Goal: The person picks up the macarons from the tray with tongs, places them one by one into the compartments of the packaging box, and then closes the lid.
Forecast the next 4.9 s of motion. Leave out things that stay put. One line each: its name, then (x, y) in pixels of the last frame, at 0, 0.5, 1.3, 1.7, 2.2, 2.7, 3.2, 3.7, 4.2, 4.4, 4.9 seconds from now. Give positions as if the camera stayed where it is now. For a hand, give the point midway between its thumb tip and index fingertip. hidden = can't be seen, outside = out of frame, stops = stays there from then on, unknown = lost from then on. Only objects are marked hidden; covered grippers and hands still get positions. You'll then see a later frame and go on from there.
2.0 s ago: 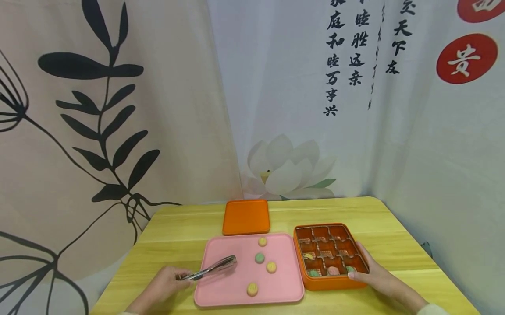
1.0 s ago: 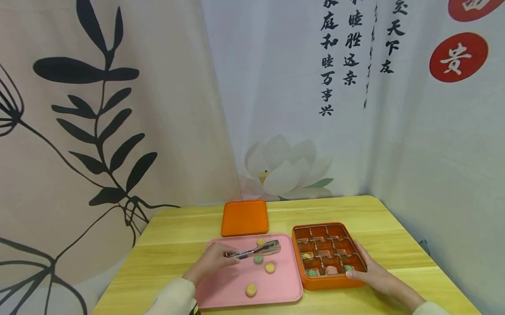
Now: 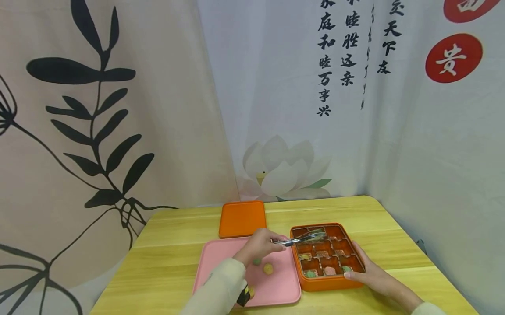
metal tongs: (300, 239) (300, 237) (280, 235) (265, 239) (245, 246) (231, 253) (221, 259) (225, 264) (231, 264) stops
green macaron: (320, 235) (322, 254) stops
left hand: (282, 246) (282, 246) (261, 244) (248, 248) (230, 251) (214, 262) (206, 268) (210, 271) (215, 273) stops

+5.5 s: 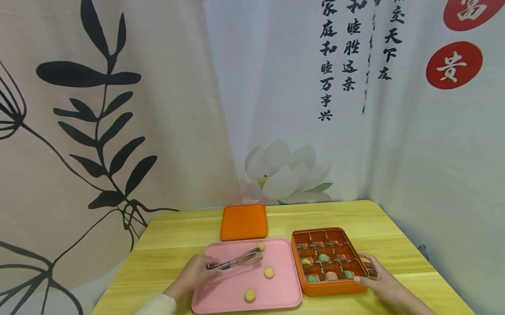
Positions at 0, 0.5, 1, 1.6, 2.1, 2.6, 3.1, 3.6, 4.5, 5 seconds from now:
metal tongs: (234, 261) (258, 249) (296, 237) (322, 240) (308, 233) (286, 229) (257, 237) (240, 248) (220, 287) (221, 293)
green macaron: (257, 254) (280, 243) (317, 232) (343, 245) (340, 253) stops
left hand: (218, 270) (241, 258) (278, 246) (302, 246) (289, 240) (268, 238) (240, 247) (226, 255) (201, 295) (202, 301)

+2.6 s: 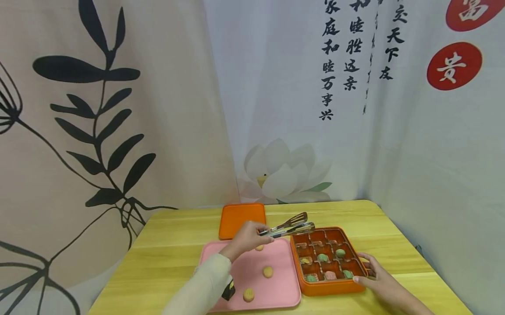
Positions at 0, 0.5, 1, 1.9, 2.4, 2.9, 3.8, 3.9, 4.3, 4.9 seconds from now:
metal tongs: (286, 228) (257, 236) (240, 247) (220, 286) (220, 293) (221, 293) (222, 279) (225, 276) (242, 259) (273, 232)
yellow macaron: (249, 295) (249, 295) (249, 295) (249, 295) (249, 295) (248, 291) (247, 274) (249, 270) (265, 253) (292, 225)
left hand: (268, 238) (240, 247) (225, 254) (201, 295) (202, 301) (202, 304) (204, 289) (207, 284) (225, 267) (256, 243)

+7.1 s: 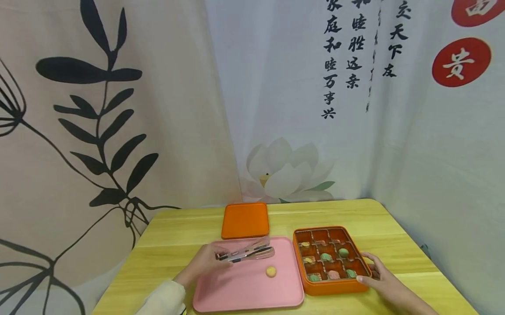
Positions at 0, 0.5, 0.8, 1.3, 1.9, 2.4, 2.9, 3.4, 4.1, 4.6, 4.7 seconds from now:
metal tongs: (245, 253) (245, 266) (247, 270) (248, 271) (247, 270) (246, 265) (253, 256) (274, 236) (301, 226) (293, 225) (289, 224)
yellow macaron: (271, 271) (271, 271) (271, 271) (270, 269) (270, 265) (269, 260) (275, 249) (295, 230) (319, 223) (320, 242) (320, 242)
left hand: (229, 261) (227, 274) (228, 278) (229, 280) (228, 279) (229, 276) (236, 264) (259, 247) (284, 236) (276, 234) (272, 235)

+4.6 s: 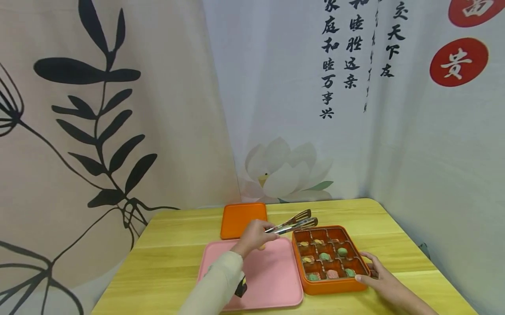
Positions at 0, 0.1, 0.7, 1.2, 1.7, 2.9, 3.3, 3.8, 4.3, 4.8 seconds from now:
metal tongs: (291, 225) (288, 224) (259, 229) (238, 242) (237, 247) (240, 247) (245, 244) (265, 235) (291, 229) (309, 229)
yellow macaron: (261, 247) (261, 247) (261, 247) (261, 247) (261, 247) (260, 241) (264, 236) (284, 229) (310, 224) (327, 224)
left hand: (274, 234) (270, 235) (242, 240) (224, 249) (224, 255) (226, 258) (230, 252) (248, 246) (273, 239) (292, 237)

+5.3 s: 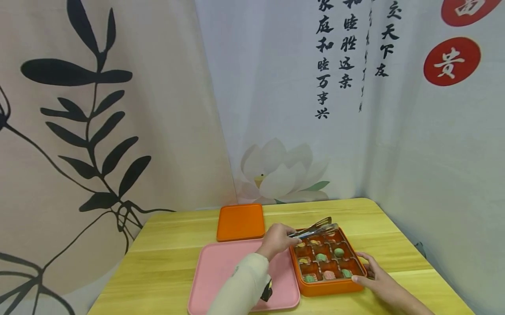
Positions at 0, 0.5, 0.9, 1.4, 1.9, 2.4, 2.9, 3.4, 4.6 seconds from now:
metal tongs: (313, 230) (303, 226) (272, 215) (220, 211) (175, 219) (151, 236) (144, 247) (144, 251) (144, 255)
yellow macaron: (331, 227) (331, 241) stops
left hand: (295, 237) (287, 234) (258, 228) (211, 223) (168, 233) (148, 250) (142, 262) (141, 267) (168, 221)
right hand: (349, 263) (350, 263) (350, 263) (350, 263) (350, 263) (350, 263) (350, 263) (350, 263) (326, 214)

